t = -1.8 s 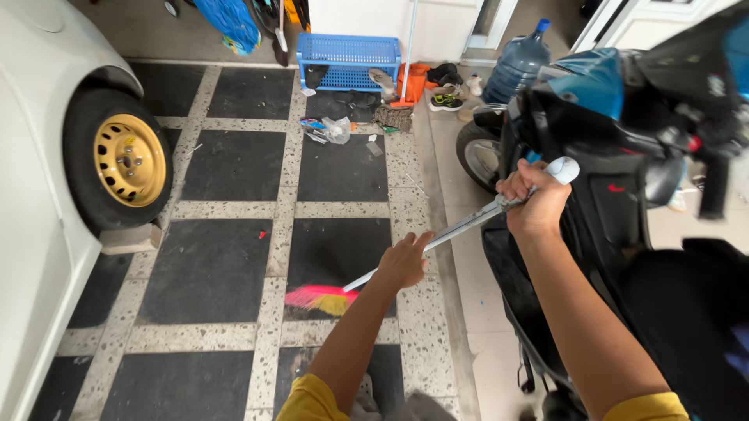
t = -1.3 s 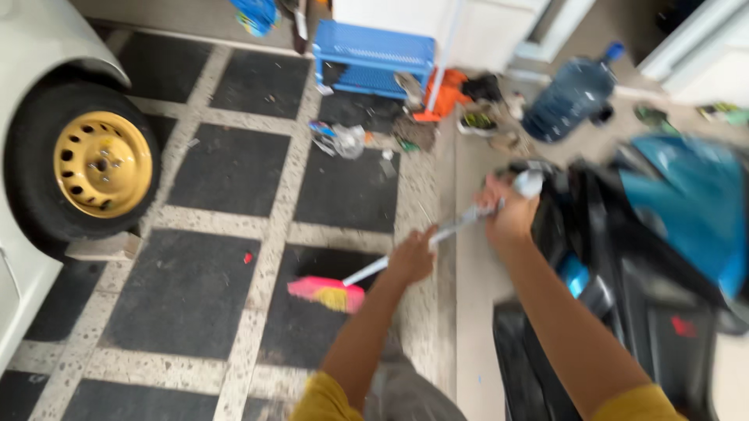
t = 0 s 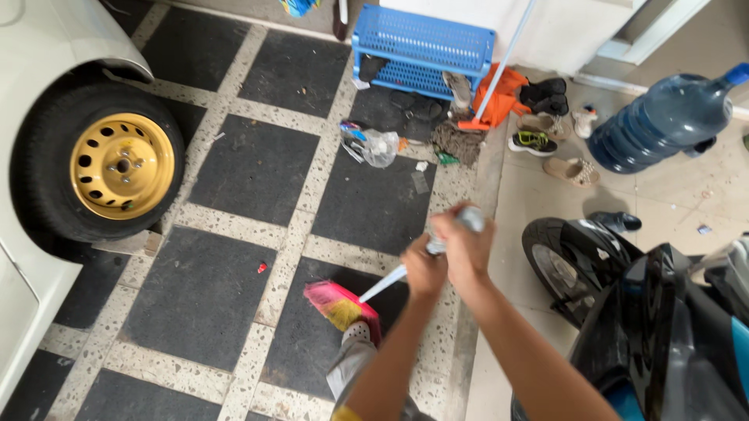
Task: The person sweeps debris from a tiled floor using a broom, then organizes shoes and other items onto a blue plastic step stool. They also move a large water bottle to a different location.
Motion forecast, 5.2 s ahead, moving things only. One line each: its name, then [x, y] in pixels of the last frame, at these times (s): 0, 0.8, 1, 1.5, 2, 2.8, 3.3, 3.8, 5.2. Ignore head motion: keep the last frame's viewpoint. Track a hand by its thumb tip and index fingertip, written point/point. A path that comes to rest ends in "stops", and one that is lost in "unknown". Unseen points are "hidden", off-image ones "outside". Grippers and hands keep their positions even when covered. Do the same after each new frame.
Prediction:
pink and yellow broom: [396, 275] [432, 249] [449, 215] [445, 131] [423, 85] [412, 68] [349, 66] [280, 60] [282, 9]
string mop with orange clamp: [497, 72] [497, 72] [497, 72] [497, 72] [497, 72] [521, 62] outside outside outside
left hand: [443, 238]/[435, 242] [466, 242]/[461, 233] [480, 211]/[474, 207] [483, 119]/[480, 110] [463, 52]/[455, 48] [438, 35]/[429, 33] [368, 27]/[357, 27] [298, 21]/[288, 20] outside
right hand: [442, 216]/[449, 215] [561, 166]/[571, 177] [648, 125]/[644, 145] [586, 25]/[571, 42] [543, 6]/[536, 15] outside outside outside outside

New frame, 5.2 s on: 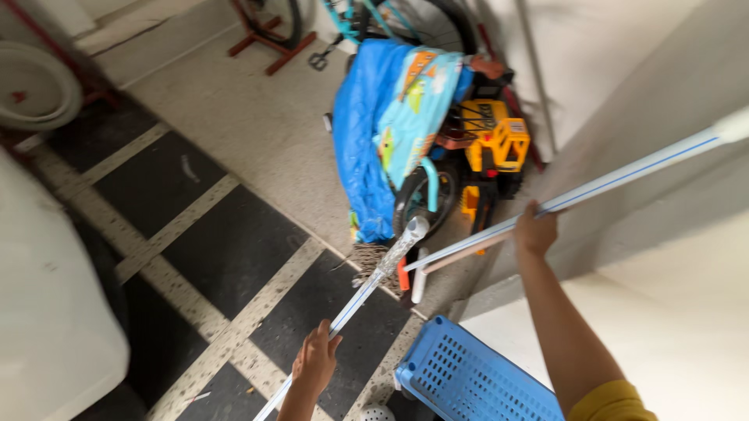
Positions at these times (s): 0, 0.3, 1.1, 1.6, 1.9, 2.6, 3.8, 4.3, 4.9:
pink and yellow broom: [304, 363] [313, 363] outside outside outside outside outside stops
string mop with orange clamp: [515, 223] [515, 223] [420, 247] stops
left hand: [336, 335]/[326, 323] [352, 332]/[342, 322] outside/[413, 420] outside outside outside outside outside outside
right hand: [534, 200]/[548, 208] [526, 209]/[537, 216] outside outside outside unknown

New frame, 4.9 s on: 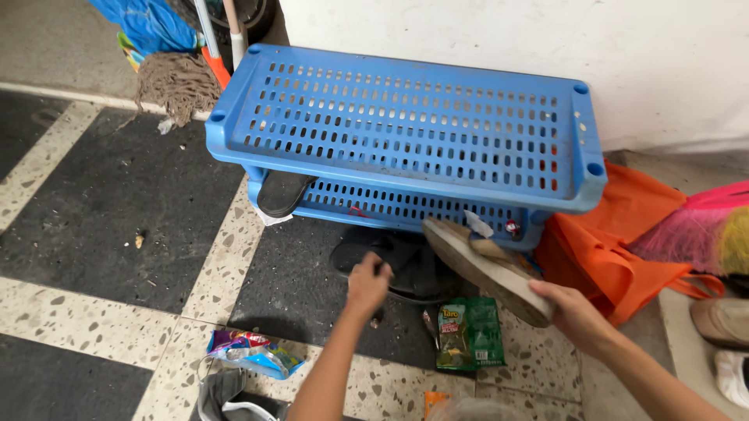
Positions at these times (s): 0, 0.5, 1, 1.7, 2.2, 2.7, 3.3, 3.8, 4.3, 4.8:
beige sandal: [486, 269] [505, 298] [515, 315] outside outside stops
black sandals: [398, 267] [355, 269] [365, 299] [433, 322] [502, 342] [504, 311] [563, 335] outside stops
orange fabric bag: [614, 243] [614, 243] [614, 243] [614, 243] [614, 243] [614, 243] [614, 243] [614, 243] [614, 243] [598, 252]
left hand: [389, 266]/[381, 263] [311, 258]/[320, 263] [330, 277]/[318, 295] [440, 286]/[432, 279] [524, 313]/[528, 304] [532, 295]/[532, 278] [523, 294]/[524, 271] [397, 275]/[393, 264] [284, 216]/[276, 226] [272, 196]/[279, 210]
right hand: [538, 277]/[519, 287] [549, 312]/[537, 322] [557, 321]/[547, 319] outside [564, 356]/[593, 337] [529, 379]/[532, 347] [624, 368]/[629, 329] outside [563, 266]/[593, 222] [596, 309]/[581, 293]

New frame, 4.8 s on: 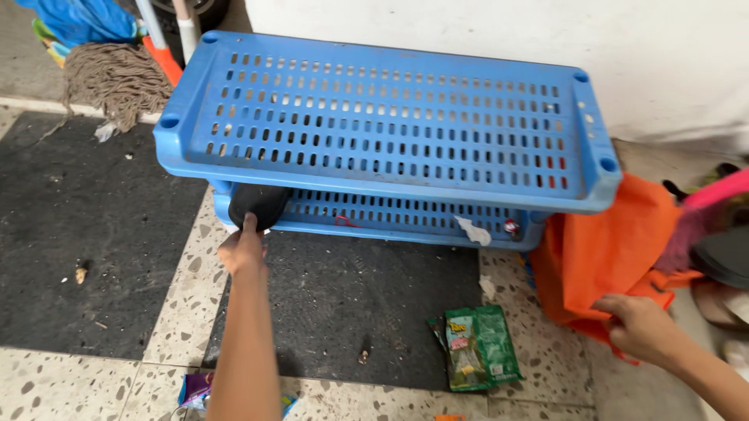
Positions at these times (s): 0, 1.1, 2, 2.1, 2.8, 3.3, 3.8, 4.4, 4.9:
blue plastic shoe rack: [386, 131] [386, 131] [386, 131] [386, 131] [423, 158] [386, 197] [216, 303] [156, 337] [40, 411]
black sandal: [259, 206] [501, 410] outside outside hidden hidden hidden hidden hidden
orange fabric bag: [609, 260] outside outside outside hidden hidden hidden hidden hidden
left hand: [248, 213]/[257, 228] [476, 400]/[466, 390] [738, 368]/[654, 296] [666, 346]/[610, 287] [406, 197]/[385, 216] [347, 255]/[339, 265] [185, 414]/[121, 393] [205, 357]/[192, 320] [146, 419]/[130, 375]
right hand: [612, 322]/[593, 304] outside outside outside [577, 151]/[567, 156] [562, 231]/[556, 202] [431, 318]/[434, 289] [363, 186]/[352, 152] [326, 187]/[318, 143]

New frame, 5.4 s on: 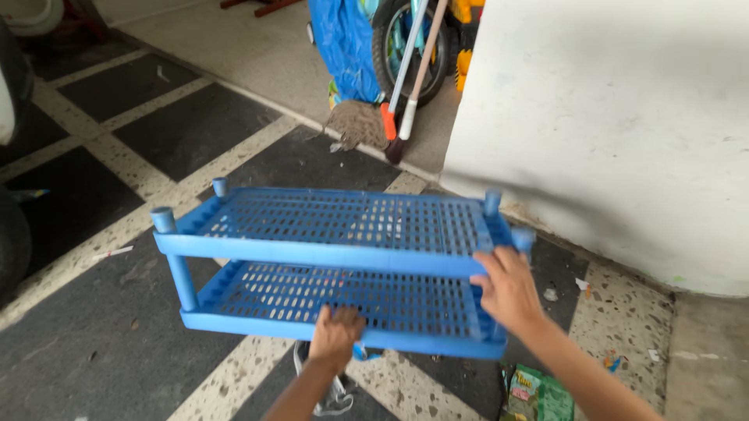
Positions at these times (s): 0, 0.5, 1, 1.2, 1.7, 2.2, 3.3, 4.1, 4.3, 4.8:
blue plastic shoe rack: [339, 260] [334, 223] [240, 275] [214, 311] [228, 334] [240, 311] stops
white scrap of paper: [394, 242] [394, 242] [394, 242] [394, 242] [394, 242] [394, 242] [387, 237] [469, 269] [515, 282] outside
left hand: [351, 339]/[361, 323] [333, 295]/[341, 284] [241, 332]/[235, 315] [225, 305]/[201, 316] [275, 270]/[254, 287] [298, 270]/[285, 240] [328, 274]/[315, 250] [382, 267]/[380, 232] [516, 302]/[502, 252] [600, 404]/[576, 389]
right hand: [475, 281]/[475, 257] [480, 248]/[482, 220] [390, 240]/[389, 218] [371, 266]/[372, 251] [391, 298]/[389, 297] [409, 262]/[400, 247] [398, 258]/[392, 247] [492, 264]/[472, 261] [549, 297]/[532, 290] outside

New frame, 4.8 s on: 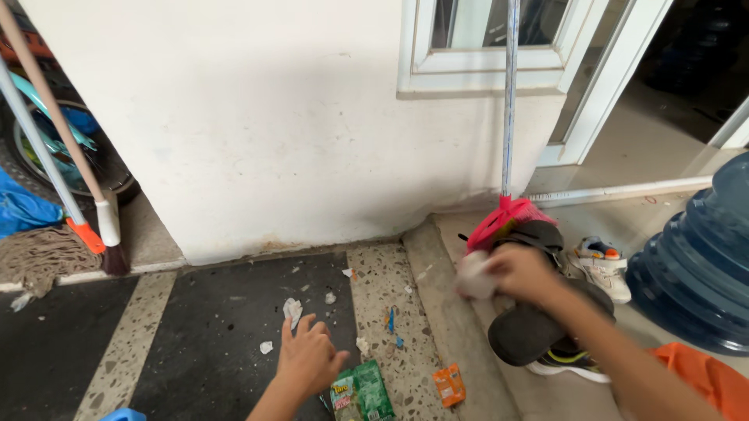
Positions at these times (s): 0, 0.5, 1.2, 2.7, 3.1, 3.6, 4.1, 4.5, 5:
pink and yellow broom: [509, 129] [509, 129] [509, 129] outside outside outside outside outside outside
white scrap of paper: [475, 276] hidden hidden [545, 215] stops
left hand: [345, 365]/[329, 365] [298, 352]/[280, 347] [235, 290]/[214, 239] [235, 141]/[201, 146] outside outside [165, 14]/[167, 13] [248, 69]/[271, 60] [424, 44]/[405, 71]
right hand: [501, 282]/[488, 272] [495, 214]/[506, 219] [432, 158]/[416, 127] outside outside unknown

